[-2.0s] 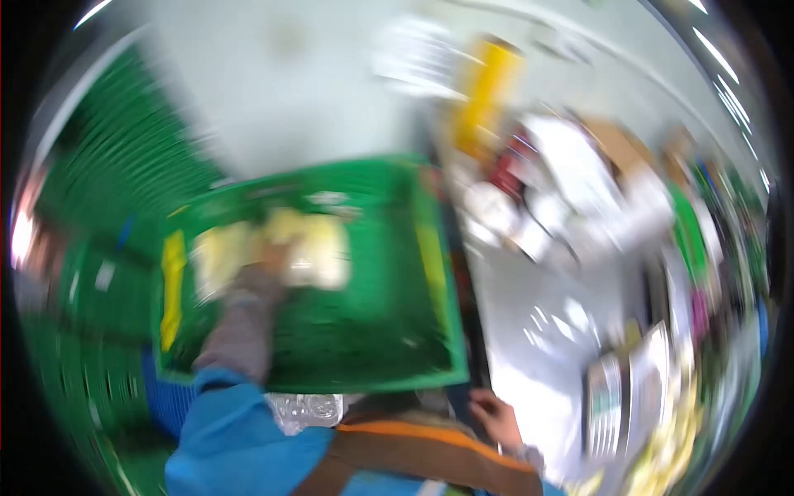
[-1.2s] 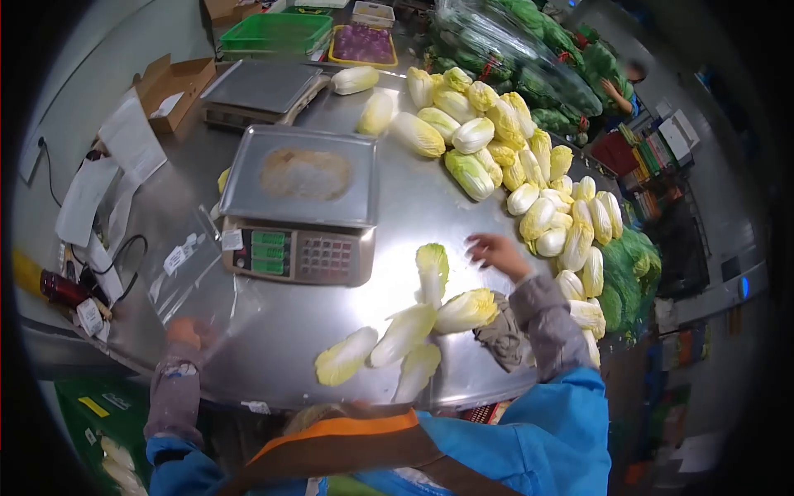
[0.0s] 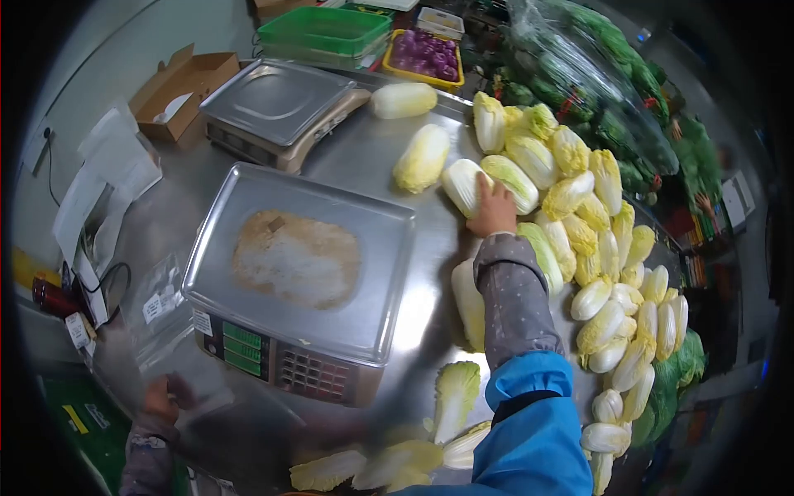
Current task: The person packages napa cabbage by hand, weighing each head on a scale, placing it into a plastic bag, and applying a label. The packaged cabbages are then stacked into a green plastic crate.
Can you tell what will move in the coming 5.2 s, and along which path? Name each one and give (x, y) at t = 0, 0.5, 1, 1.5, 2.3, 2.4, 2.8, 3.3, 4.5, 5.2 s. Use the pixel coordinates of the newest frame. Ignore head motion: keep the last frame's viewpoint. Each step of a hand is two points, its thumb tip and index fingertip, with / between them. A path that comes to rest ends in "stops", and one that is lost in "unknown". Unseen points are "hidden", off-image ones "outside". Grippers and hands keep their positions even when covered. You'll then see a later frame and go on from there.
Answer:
pale napa cabbage: (469, 188) (362, 315) (333, 368) (329, 345) outside outside outside outside outside outside
clear labeled plastic bag: (180, 347) (167, 369) (172, 372) (161, 418) outside outside outside outside outside outside
left hand: (170, 399)/(167, 384) (183, 427)/(178, 408) (173, 406)/(171, 394) (180, 448)/(177, 435) outside outside outside outside outside outside
right hand: (470, 225)/(481, 176) (409, 357)/(406, 282) (420, 431)/(448, 358) (358, 390)/(351, 316) outside outside outside outside outside outside

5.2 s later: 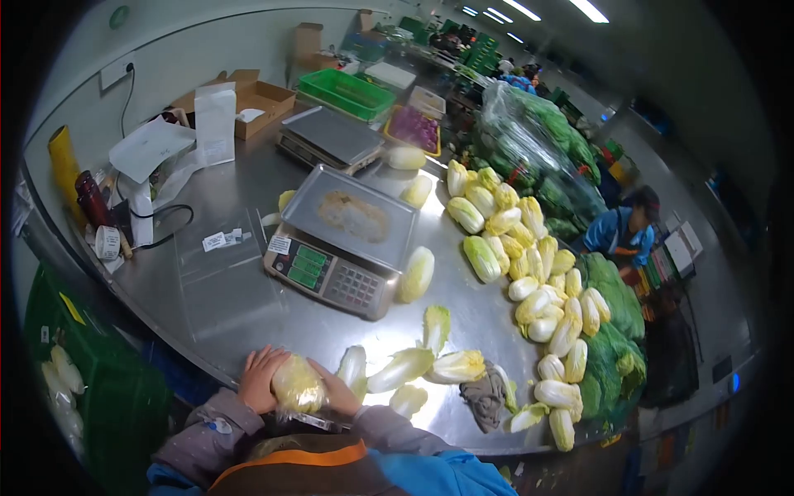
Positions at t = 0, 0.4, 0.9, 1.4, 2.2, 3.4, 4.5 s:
pale napa cabbage: (299, 384) (238, 369) hidden (47, 342) hidden hidden hidden
clear labeled plastic bag: (299, 388) (239, 372) hidden (48, 343) hidden hidden hidden
small napa cabbage: hidden hidden hidden hidden (534, 255) (531, 259) (397, 235)
clear labeled plastic bag: hidden hidden hidden hidden (241, 286) (251, 305) (254, 310)
left hand: (286, 390)/(288, 359) (241, 375)/(229, 342) unknown
right hand: (308, 388)/(309, 366) (271, 370)/(271, 386) (169, 382)/(169, 383) (179, 392)/(182, 392) (434, 395)/(431, 390) (526, 274)/(537, 274) (400, 248)/(388, 238)

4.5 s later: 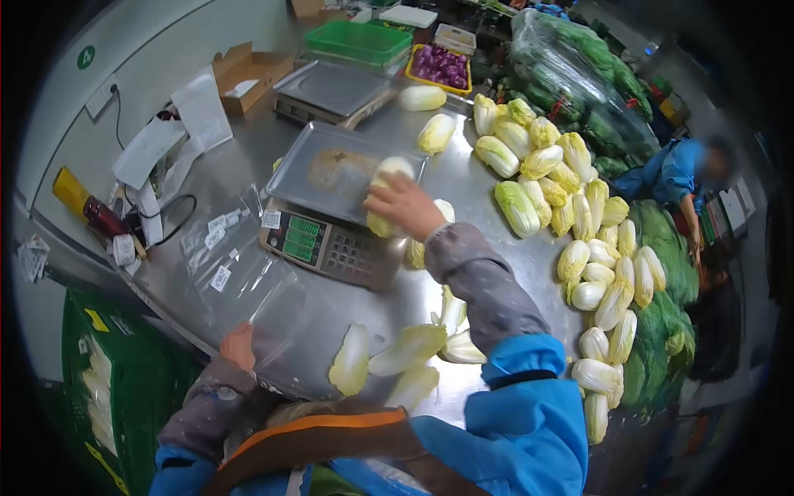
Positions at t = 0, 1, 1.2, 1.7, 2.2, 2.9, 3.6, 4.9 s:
small napa cabbage: (388, 196) (376, 199) (376, 199) (376, 199) (376, 199) (376, 199) (376, 199) (410, 387)
pale napa cabbage: (541, 162) (541, 162) (546, 156) (526, 205) (325, 370) (275, 342) (292, 353) (303, 362)
clear labeled plastic bag: (248, 291) (248, 294) (252, 287) (246, 284) (254, 292) (255, 354) (281, 358) (311, 359)
left hand: (245, 344)/(251, 333) (261, 356)/(259, 331) (262, 356)/(263, 327) (262, 352)/(259, 330) (274, 347)/(273, 321) (265, 431)/(264, 397) (300, 425)/(305, 393) (324, 422)/(339, 383)
right hand: (392, 212)/(374, 201) (535, 178)/(563, 178) (531, 155)/(563, 161) (541, 221)/(522, 212) (361, 385)/(336, 366) (286, 354)/(295, 334) (298, 371)/(307, 333) (429, 427)/(408, 352)

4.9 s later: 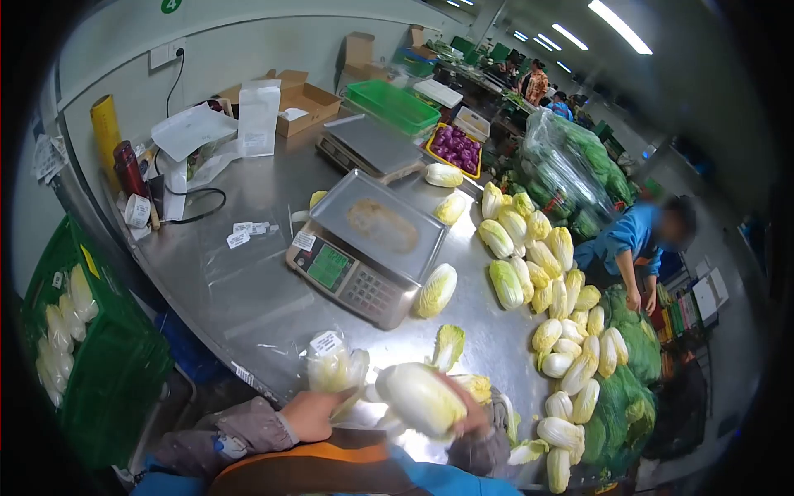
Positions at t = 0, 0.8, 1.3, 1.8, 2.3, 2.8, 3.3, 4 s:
small napa cabbage: (422, 399) (304, 379) (295, 384) (275, 403) (276, 398) (281, 400) (310, 390) (110, 317)
pale napa cabbage: (328, 366) (241, 398) (245, 392) (221, 386) (222, 386) (234, 382) (267, 377) (73, 317)
clear labeled plastic bag: (333, 366) (277, 392) (265, 394) (246, 397) (247, 396) (256, 402) (286, 382) (87, 313)
left hand: (332, 427)/(354, 392) (272, 452)/(306, 441) (269, 457)/(264, 471) (245, 456)/(244, 453) (276, 427)/(284, 423) (233, 423)/(244, 420) (251, 360)/(248, 357) (67, 338)/(75, 327)
right hand: (447, 425)/(425, 368) (275, 399)/(283, 366) (262, 408)/(274, 384) (247, 450)/(252, 444) (240, 449)/(248, 460) (324, 475)/(331, 447) (335, 387)/(333, 369) (143, 359)/(143, 327)

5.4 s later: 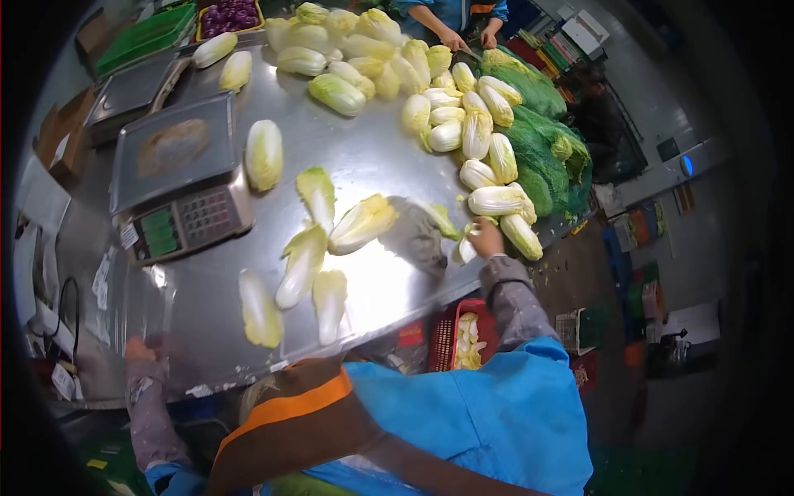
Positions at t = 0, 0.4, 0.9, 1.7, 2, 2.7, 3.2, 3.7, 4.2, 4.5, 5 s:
large napa cabbage: (500, 201) (492, 200) (471, 192) (216, 154) (216, 154) (251, 342) (171, 318) (169, 316) (213, 433) (219, 439) (218, 428)
clear labeled plastic bag: (143, 304) (131, 309) (164, 313) (142, 339) (124, 351) (160, 348) (165, 325) (178, 329) (220, 434) (225, 441) (231, 432)
left hand: (153, 351)/(142, 346) (126, 350)/(125, 349) (186, 352)/(177, 341) (159, 384)/(142, 356) (151, 384)/(137, 355) (205, 376)/(176, 340) (277, 396)/(288, 361) (279, 426)/(279, 420) (283, 475)/(287, 473) (254, 466)/(230, 456) (250, 455)/(254, 446)
right hand: (466, 233)/(475, 218) (512, 206)/(514, 184) (483, 207)/(491, 183) (260, 114)/(279, 88) (226, 146)/(232, 94) (273, 336)/(248, 317) (201, 351)/(189, 292) (189, 343)/(200, 287) (258, 454)/(241, 426) (270, 484)/(271, 475) (323, 443)/(292, 402)

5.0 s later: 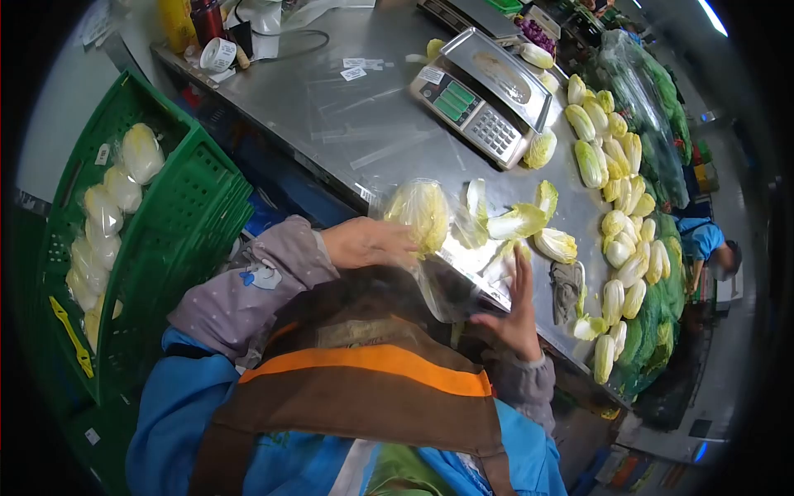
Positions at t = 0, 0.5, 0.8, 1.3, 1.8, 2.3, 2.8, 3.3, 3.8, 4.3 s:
large napa cabbage: (418, 217) (418, 222) (440, 196) (104, 144) (115, 309) hidden hidden hidden hidden hidden
clear labeled plastic bag: (419, 232) (418, 222) (440, 199) (109, 142) (114, 307) hidden hidden hidden hidden hidden
green napa cabbage: (588, 164) (588, 164) (588, 164) (588, 164) (588, 164) (588, 164) (588, 164) (594, 162) (558, 196) (558, 196)
pale napa cabbage: (613, 223) (613, 223) (613, 223) (613, 223) (613, 223) (613, 223) (613, 223) (613, 223) (618, 223) (611, 181)
clear labeled plastic bag: hidden hidden hidden hidden (331, 78) (387, 86) (392, 123) (386, 148) (392, 135) (378, 144)
left hand: (397, 265)/(414, 263) (395, 216)/(398, 191) (430, 179)/(437, 164) (79, 137)/(105, 119) (103, 288)/(97, 292) (375, 97)/(375, 94) (368, 131)/(373, 126) (385, 195)/(392, 190) (396, 191)/(403, 176) (376, 198)/(373, 179)
right hand: (473, 319)/(508, 263) (443, 226)/(441, 194) (441, 212)/(441, 189) (296, 164)/(274, 143) (266, 165)/(265, 159) (412, 202)/(409, 186) (591, 195)/(597, 194) (588, 181)/(605, 176) (613, 216)/(630, 226) (616, 188)/(617, 179)

